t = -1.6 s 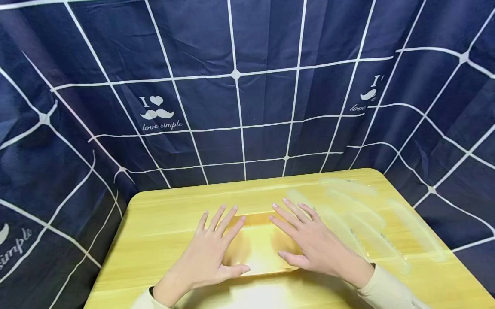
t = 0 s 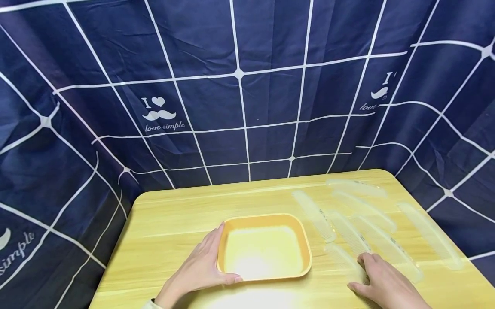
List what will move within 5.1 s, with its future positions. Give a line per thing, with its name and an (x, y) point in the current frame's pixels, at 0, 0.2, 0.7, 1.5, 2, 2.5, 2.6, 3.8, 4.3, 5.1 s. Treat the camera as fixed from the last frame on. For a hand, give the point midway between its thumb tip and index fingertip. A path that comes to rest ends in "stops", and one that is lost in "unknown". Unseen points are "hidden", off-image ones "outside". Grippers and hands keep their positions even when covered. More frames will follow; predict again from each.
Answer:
translucent white comb: (347, 264) (345, 267) (347, 264) (313, 237) (289, 230) (272, 234) (270, 236) (263, 262) stops
right hand: (361, 279) (361, 283) (357, 262) (327, 228) (302, 221) (283, 226) (281, 227) (267, 254) (269, 257) (269, 250)

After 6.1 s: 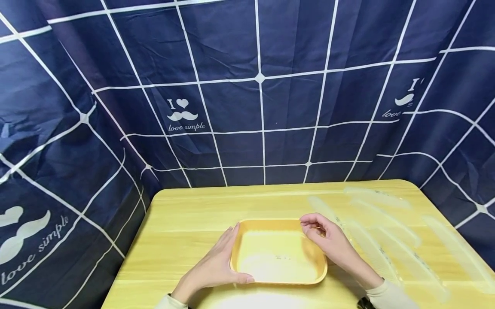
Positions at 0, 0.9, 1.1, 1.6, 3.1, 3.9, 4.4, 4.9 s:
translucent white comb: (329, 215) (329, 215) (329, 215) (326, 220) (320, 221) (319, 213) (318, 211) (312, 213)
right hand: (309, 225) (330, 219) (332, 219) (339, 221) (337, 221) (341, 210) (341, 209) (336, 212)

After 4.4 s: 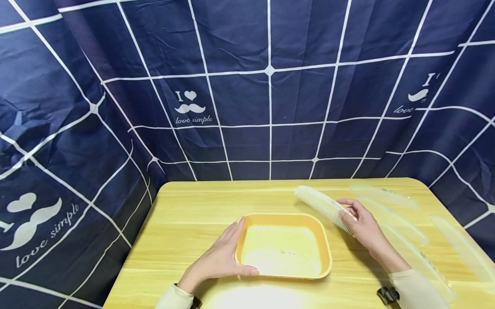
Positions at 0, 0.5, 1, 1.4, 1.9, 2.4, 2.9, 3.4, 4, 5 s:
translucent white comb: (326, 207) (320, 209) (312, 214) (306, 217) (298, 221) (289, 227) (284, 237) (282, 245) (283, 258) (279, 260)
right hand: (348, 206) (343, 209) (336, 211) (330, 213) (323, 216) (313, 221) (304, 229) (297, 235) (297, 249) (297, 253)

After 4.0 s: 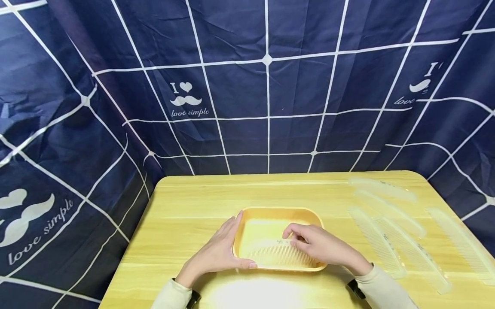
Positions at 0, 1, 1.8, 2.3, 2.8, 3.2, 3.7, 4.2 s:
right hand: (295, 243) (295, 247) (313, 221) (334, 218) (353, 218) (362, 221) (374, 228) (385, 229)

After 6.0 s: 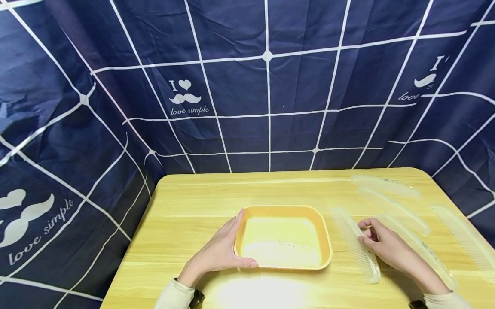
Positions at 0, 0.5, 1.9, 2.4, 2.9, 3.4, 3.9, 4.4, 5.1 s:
translucent white comb: (358, 243) (354, 238) (331, 221) (317, 220) (303, 225) (295, 228) (287, 232) (282, 246) (280, 252)
right hand: (368, 234) (366, 223) (344, 209) (330, 208) (314, 215) (304, 219) (293, 226) (288, 236) (289, 243)

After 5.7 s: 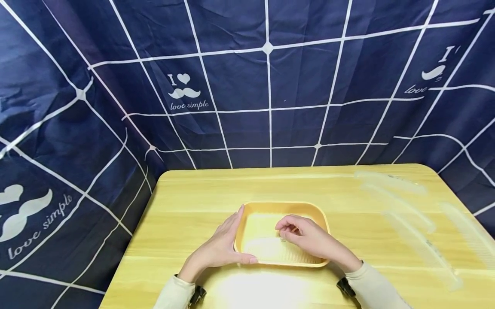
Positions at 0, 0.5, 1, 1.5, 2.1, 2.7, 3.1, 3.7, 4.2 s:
right hand: (286, 233) (292, 220) (312, 208) (329, 206) (353, 205) (374, 213) (384, 218) (397, 223) (406, 225)

